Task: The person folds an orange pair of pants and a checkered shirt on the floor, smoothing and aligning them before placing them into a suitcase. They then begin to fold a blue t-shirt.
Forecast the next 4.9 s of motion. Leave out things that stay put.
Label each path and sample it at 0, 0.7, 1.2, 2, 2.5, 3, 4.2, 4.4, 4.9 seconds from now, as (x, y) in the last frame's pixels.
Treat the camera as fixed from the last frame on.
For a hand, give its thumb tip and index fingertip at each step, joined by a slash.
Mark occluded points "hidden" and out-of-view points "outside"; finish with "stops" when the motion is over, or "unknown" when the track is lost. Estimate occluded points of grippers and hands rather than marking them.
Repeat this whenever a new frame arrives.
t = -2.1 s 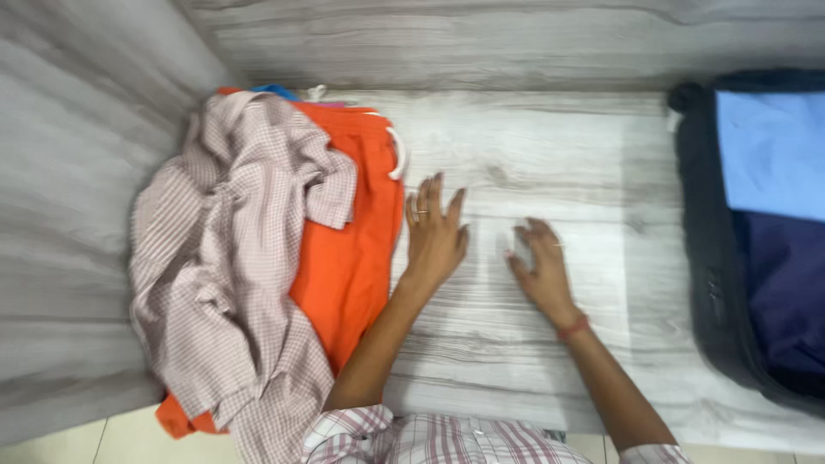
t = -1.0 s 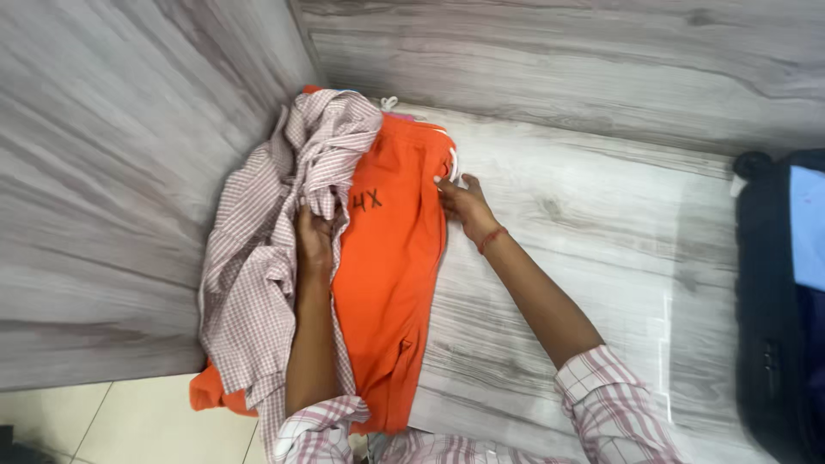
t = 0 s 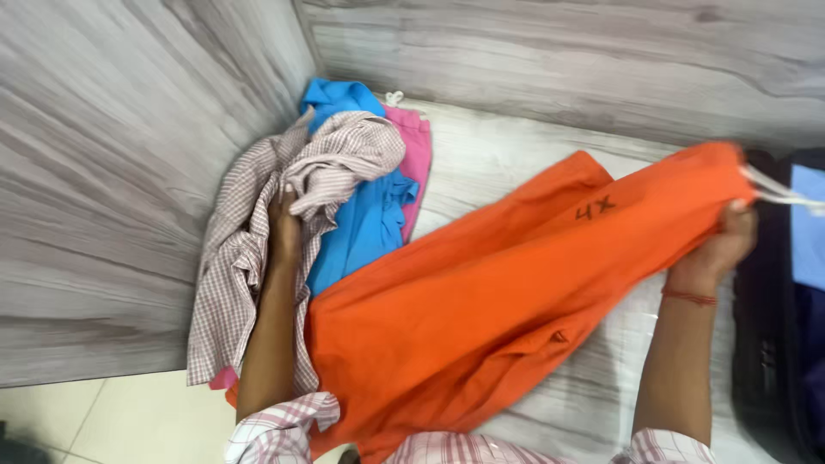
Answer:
orange drawstring pants: (490, 303) (482, 294) (521, 294) (511, 245) (542, 205) (508, 185) (482, 204) (486, 206) (472, 206)
pink checkered shirt: (271, 232) (306, 295) stops
left hand: (295, 189)/(291, 175) (355, 302)/(330, 275) (440, 243)/(428, 229) (416, 340)/(433, 306) (296, 140)/(295, 123) (249, 221)/(263, 217) (270, 211)/(252, 202) (275, 213)/(246, 204) (264, 217)/(243, 216)
right hand: (735, 201)/(725, 171) (618, 254)/(606, 239) (692, 273)/(681, 249) (748, 284)/(725, 242) outside/(818, 172) (758, 255)/(748, 224) (655, 237)/(712, 222) (671, 249)/(709, 227) (688, 239)/(695, 229)

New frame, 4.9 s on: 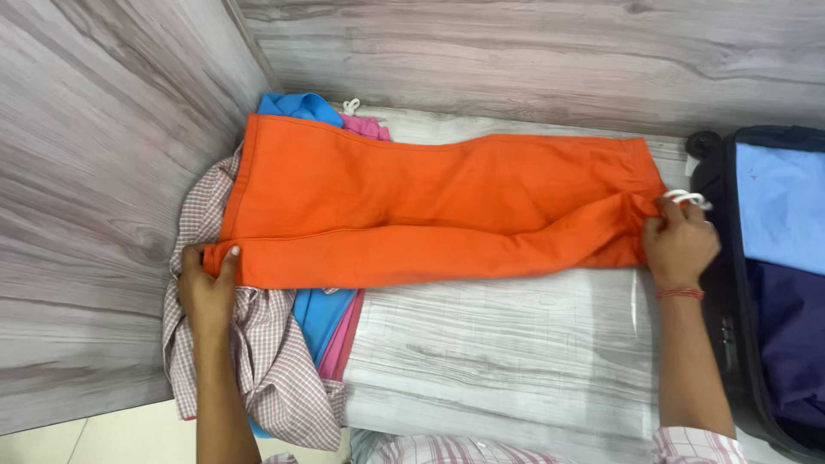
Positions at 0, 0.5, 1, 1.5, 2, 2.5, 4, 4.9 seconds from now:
orange drawstring pants: (445, 213) (467, 225) (466, 229) (447, 235) (443, 237) (447, 243) (504, 235) (502, 242)
left hand: (236, 247)/(215, 249) (242, 248)/(221, 235) (254, 228)/(229, 219) (190, 243)/(182, 259) (193, 258)/(180, 268) (206, 260)/(180, 260) (418, 315)/(423, 272) (353, 225)/(330, 199)
right hand: (664, 221)/(669, 210) (637, 225)/(635, 211) (622, 232)/(629, 234) (622, 233)/(630, 223) (682, 233)/(686, 226) (634, 247)/(635, 227) (420, 270)/(416, 235) (381, 319)/(382, 271)

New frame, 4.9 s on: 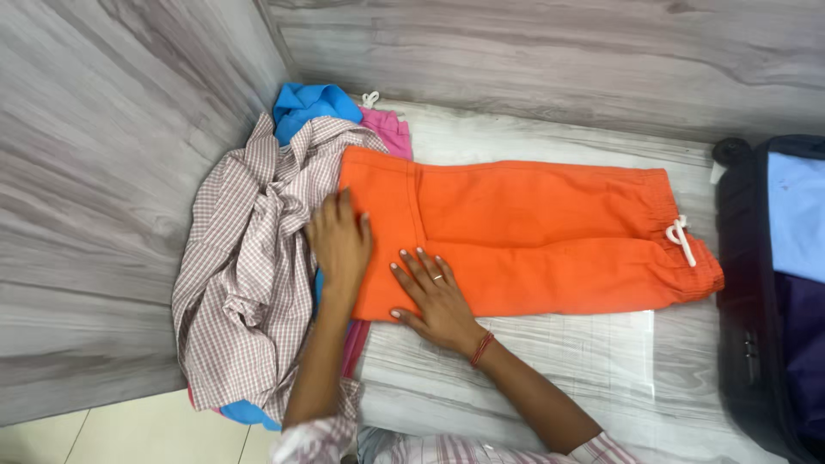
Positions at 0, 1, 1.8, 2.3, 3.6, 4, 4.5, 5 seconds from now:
orange drawstring pants: (516, 238) (550, 232) (565, 245) (567, 245) (500, 259) (558, 304) outside outside
left hand: (365, 217)/(343, 191) (482, 272)/(486, 248) (521, 281)/(513, 238) (530, 276)/(516, 237) (468, 291)/(420, 246) (483, 322)/(481, 264) outside outside
right hand: (391, 312)/(394, 264) (502, 254)/(499, 218) (657, 286)/(710, 283) (645, 238)/(677, 209) (554, 286)/(572, 257) (589, 328)/(586, 302) outside outside

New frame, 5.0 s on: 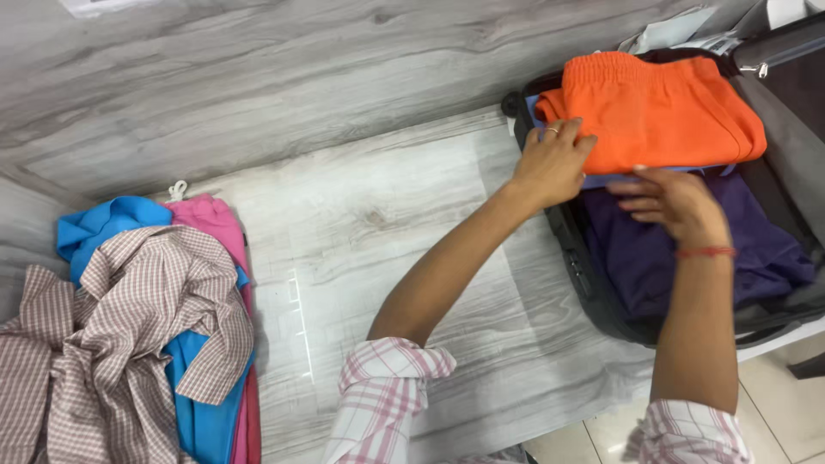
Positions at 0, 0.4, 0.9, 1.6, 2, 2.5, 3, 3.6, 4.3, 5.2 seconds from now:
orange drawstring pants: (655, 113) (665, 107) (655, 113) (471, 194) stops
pink checkered shirt: (116, 342) (116, 342) (116, 342) (116, 342) (90, 411) (398, 264) (388, 271) (440, 302) (397, 225) (410, 268)
left hand: (577, 172)/(593, 135) (651, 137)/(650, 94) (622, 165)/(610, 120) (381, 279)/(353, 239) (64, 388)/(47, 385) (451, 340)/(455, 316) (282, 412)/(281, 402) (325, 349)/(284, 311) (140, 368)/(102, 345) (349, 433)/(349, 397)
right hand: (645, 170)/(635, 176) (657, 113)/(688, 67) (633, 125)/(663, 97) (374, 274)/(374, 245) (314, 332)/(307, 305) (366, 308)/(359, 288) (391, 290)/(385, 274) (485, 277)/(478, 263) (507, 180)/(505, 171) (519, 254)/(517, 254)

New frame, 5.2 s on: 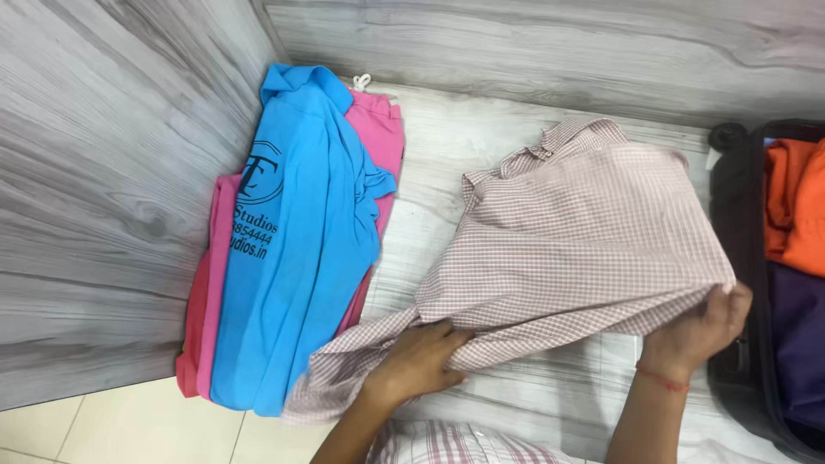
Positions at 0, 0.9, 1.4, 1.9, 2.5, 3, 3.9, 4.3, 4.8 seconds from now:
pink checkered shirt: (567, 245) (515, 64) (499, 241) (503, 258) (490, 261) (493, 260) (485, 253) (488, 242) (500, 253)
left hand: (456, 366)/(466, 335) (260, 95)/(249, 20) (362, 356)/(376, 335) (447, 257)/(429, 215) (433, 412)/(472, 395) (472, 273)/(471, 251) (392, 388)/(394, 382) (429, 353)/(434, 351) (488, 392)/(493, 376)

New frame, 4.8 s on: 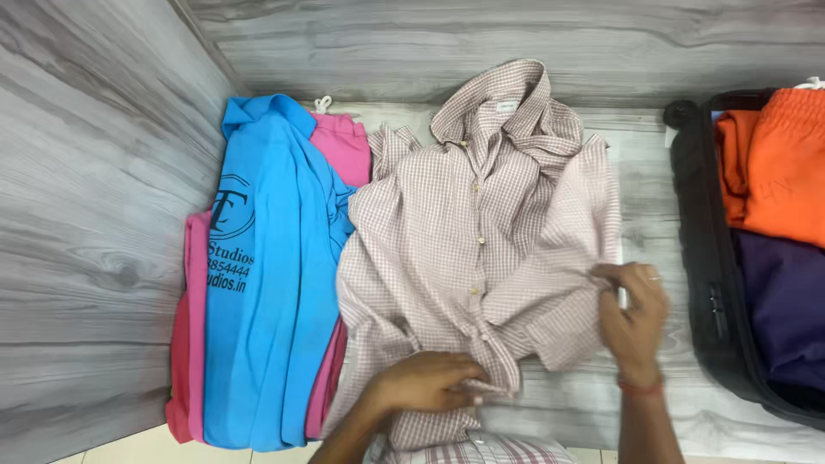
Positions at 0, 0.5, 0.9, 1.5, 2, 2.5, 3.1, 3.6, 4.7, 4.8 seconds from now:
pink checkered shirt: (474, 258) (485, 269) (489, 261) (477, 285) (476, 304) (470, 303) (476, 302) (473, 273) (470, 287) (466, 284)
left hand: (477, 398)/(481, 381) (463, 159)/(463, 141) (479, 109)/(456, 78) (466, 358)/(473, 327) (460, 184)/(439, 161) (454, 171)/(451, 153) (428, 177)/(427, 159) (485, 154)/(464, 113) (456, 203)/(449, 194) (453, 203)/(448, 198)
right hand: (605, 294)/(593, 274) (596, 382)/(586, 345) (550, 309)/(539, 275) (525, 367)/(502, 350) (528, 201)/(561, 174) (518, 192)/(548, 157) (573, 184)/(571, 180) (508, 144)/(520, 112) (478, 203)/(488, 190) (473, 205)/(488, 197)

